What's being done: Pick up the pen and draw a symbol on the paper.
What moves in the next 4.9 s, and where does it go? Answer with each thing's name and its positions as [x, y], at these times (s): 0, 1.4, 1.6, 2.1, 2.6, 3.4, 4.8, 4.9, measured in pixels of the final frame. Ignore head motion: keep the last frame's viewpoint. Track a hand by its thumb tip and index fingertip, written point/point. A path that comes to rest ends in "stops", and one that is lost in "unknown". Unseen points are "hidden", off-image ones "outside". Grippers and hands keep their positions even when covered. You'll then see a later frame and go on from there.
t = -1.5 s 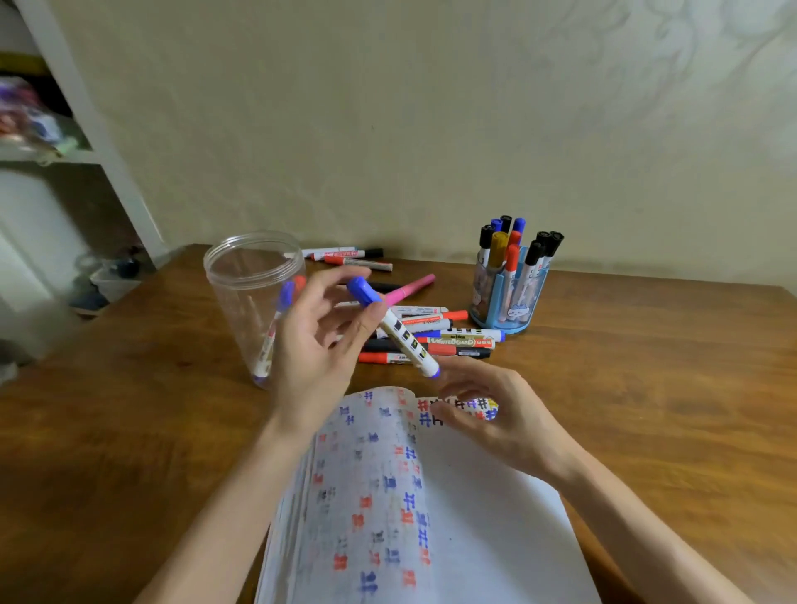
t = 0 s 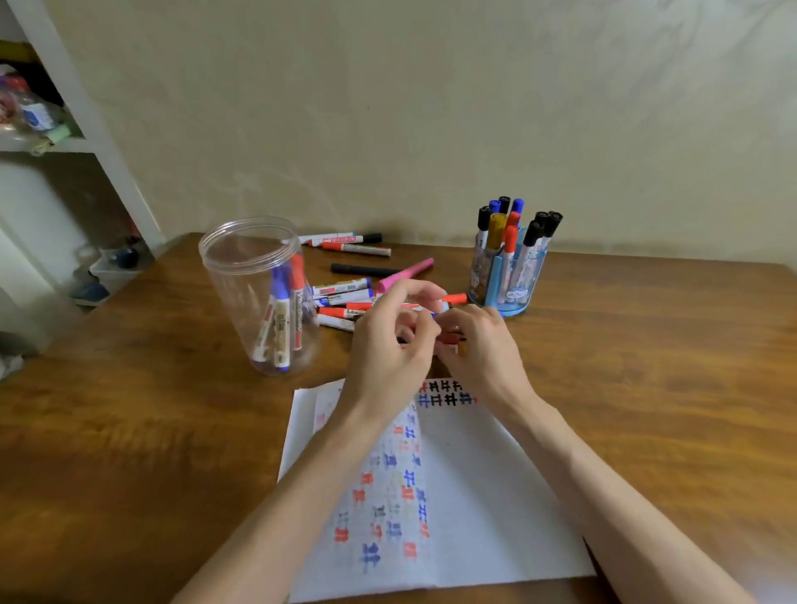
white marker with red cap: [450, 338] [495, 364] [496, 365] [589, 338] [565, 357] [557, 357] [558, 360] [565, 356]
left hand: [426, 315]/[444, 295] [468, 388]/[464, 353] [475, 395]/[469, 362] [446, 363]/[451, 352] [463, 384]/[461, 368] stops
right hand: [443, 341]/[437, 326] [498, 351]/[487, 359] [489, 356]/[482, 373] [577, 326]/[568, 340] [529, 358]/[528, 364] [520, 368]/[524, 377] [523, 370]/[527, 378] [531, 366]/[531, 374]

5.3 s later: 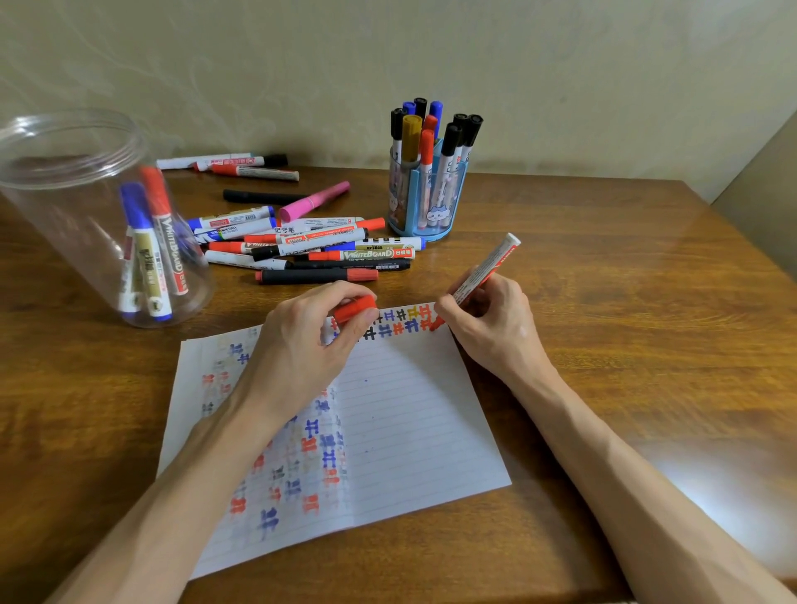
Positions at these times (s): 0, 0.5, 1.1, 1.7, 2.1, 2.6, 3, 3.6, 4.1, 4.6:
white marker with red cap: [478, 278] [473, 278] [408, 302] [406, 306] [360, 286] outside [65, 149] [100, 208] [127, 252] [127, 252]
black marker with red cap: [318, 275] [318, 275] [318, 275] [318, 275] [318, 275] [318, 275] [318, 275] [326, 275] [350, 282] [408, 247]
left hand: [377, 316]/[374, 295] [384, 335]/[374, 305] [378, 325]/[379, 295] [359, 313]/[363, 290] [337, 269]/[339, 254] outside outside [32, 171]/[26, 146] [291, 269]/[298, 248] [391, 310]/[380, 289]
right hand: [441, 297]/[448, 305] [429, 287]/[433, 289] [440, 274]/[413, 288] [418, 304]/[412, 302] [387, 334]/[378, 305] [286, 303]/[273, 272] [237, 287]/[222, 258] [326, 270]/[318, 248] [342, 279]/[346, 262] [381, 274]/[388, 289]

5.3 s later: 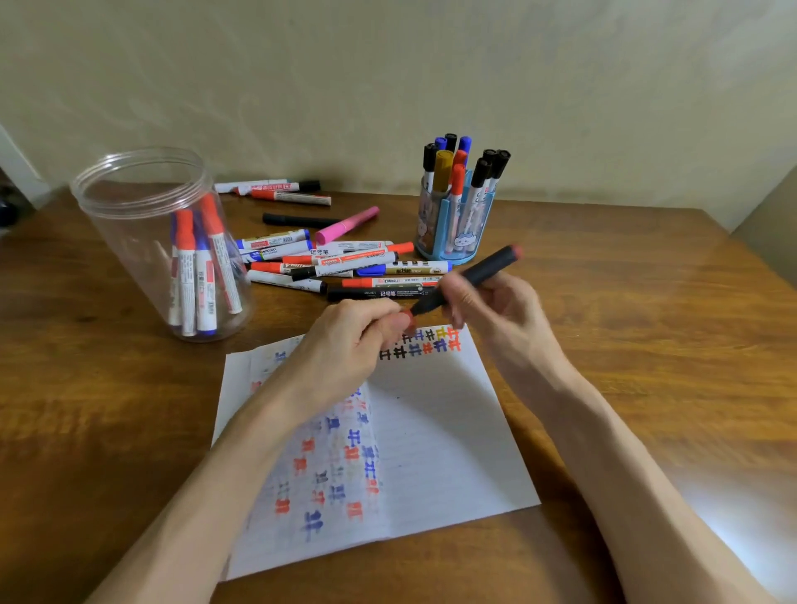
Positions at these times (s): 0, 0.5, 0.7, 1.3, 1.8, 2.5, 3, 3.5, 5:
black marker with red cap: [467, 279] [473, 293] [455, 305] [433, 322] [436, 319] [429, 323] [436, 320] [452, 310] [398, 327]
left hand: [393, 315]/[399, 340] [351, 326]/[359, 325] [347, 331]/[355, 329] [350, 331]/[354, 328] [349, 331]/[353, 328] [350, 333]/[353, 328] [350, 334]/[354, 329] [363, 343]/[364, 324] [344, 325]/[356, 306]
right hand: [466, 268]/[467, 301] [450, 289]/[444, 303] [412, 314]/[418, 321] [386, 336]/[390, 340] [387, 333]/[392, 339] [385, 337]/[389, 344] [388, 333]/[395, 340] [406, 318]/[406, 323] [409, 335]/[406, 315]

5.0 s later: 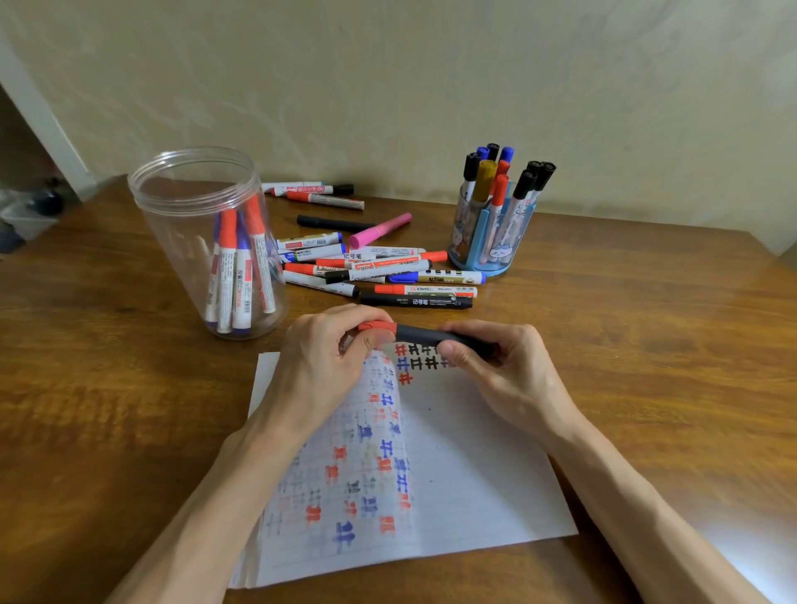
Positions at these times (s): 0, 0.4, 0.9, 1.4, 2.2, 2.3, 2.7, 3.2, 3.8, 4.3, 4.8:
black marker with red cap: [427, 336] [429, 341] [318, 233] [164, 126] [243, 253] [251, 266] stops
all-black marker: [416, 300] [416, 300] [416, 300] [416, 300] [413, 298] [415, 299] [420, 309] [440, 291] [481, 316] [526, 297] [476, 329]
left hand: [379, 332]/[392, 314] [390, 337]/[399, 323] [290, 188]/[291, 160] [122, 63]/[86, 1] [323, 216]/[345, 203] [371, 238]/[393, 227] [411, 326]/[425, 324] [413, 324]/[411, 299] [429, 344]/[435, 340] [399, 311]/[408, 322] [392, 320]/[390, 314]
right hand: [445, 346]/[440, 325] [446, 348]/[441, 325] [412, 335]/[409, 298] [340, 299]/[325, 265] [431, 297]/[427, 273] [433, 301]/[430, 276] [434, 310]/[438, 295] [450, 269]/[446, 278] [450, 308]/[445, 341] [473, 303]/[471, 326] [433, 341]/[433, 350]

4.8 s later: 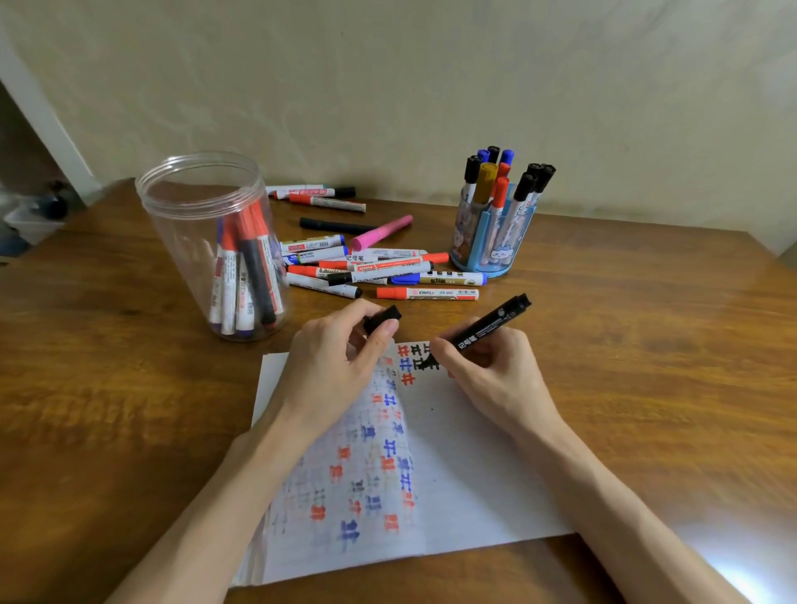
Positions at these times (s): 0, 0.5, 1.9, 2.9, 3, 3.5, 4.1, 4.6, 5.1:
all-black marker: [478, 330] [472, 336] [469, 342] [479, 336] [477, 337] [484, 332] [486, 331] [495, 318] [456, 328]
left hand: [394, 321]/[393, 316] [400, 337]/[397, 321] [400, 341]/[397, 324] stops
right hand: [436, 342]/[436, 351] [435, 346]/[437, 357] [430, 354]/[435, 363] [441, 347]/[443, 360] [440, 346]/[443, 359] [445, 344]/[445, 356] [445, 346]/[445, 355] [456, 322]/[458, 321] [458, 317]/[437, 321]

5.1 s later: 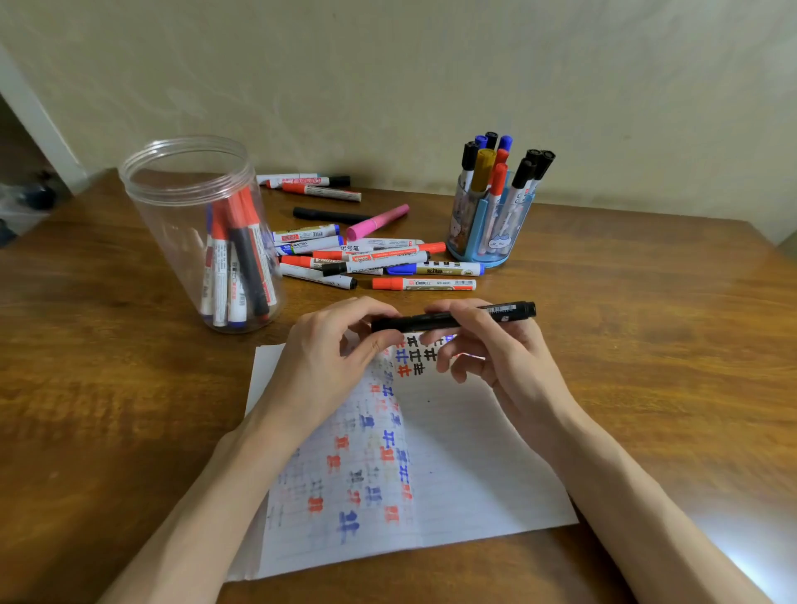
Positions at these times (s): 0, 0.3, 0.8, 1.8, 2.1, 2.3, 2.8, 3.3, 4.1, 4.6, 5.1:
all-black marker: [453, 318] [450, 324] [437, 335] [398, 314] [236, 153] [96, 56] [216, 250] stops
white marker with red cap: [425, 284] [425, 284] [425, 284] [425, 284] [425, 284] [425, 284] [425, 284] [432, 283] [463, 309] [482, 317] [540, 301]
left hand: [397, 336]/[402, 313] [395, 330]/[396, 310] [380, 329]/[394, 311] [387, 295]/[388, 287] [179, 67]/[159, 17] outside [162, 135]/[160, 115] [411, 261]/[427, 241] [434, 343]/[433, 307] [435, 333]/[446, 338] [397, 307]/[407, 314]
right hand: [454, 306]/[433, 311] [457, 333]/[456, 320] [441, 340]/[445, 342] [427, 346]/[418, 317] [386, 339]/[375, 309] [367, 321]/[353, 306] [345, 322]/[320, 307] [433, 299]/[426, 274] [457, 305]/[449, 317] [458, 306]/[453, 333] [508, 291]/[499, 317]

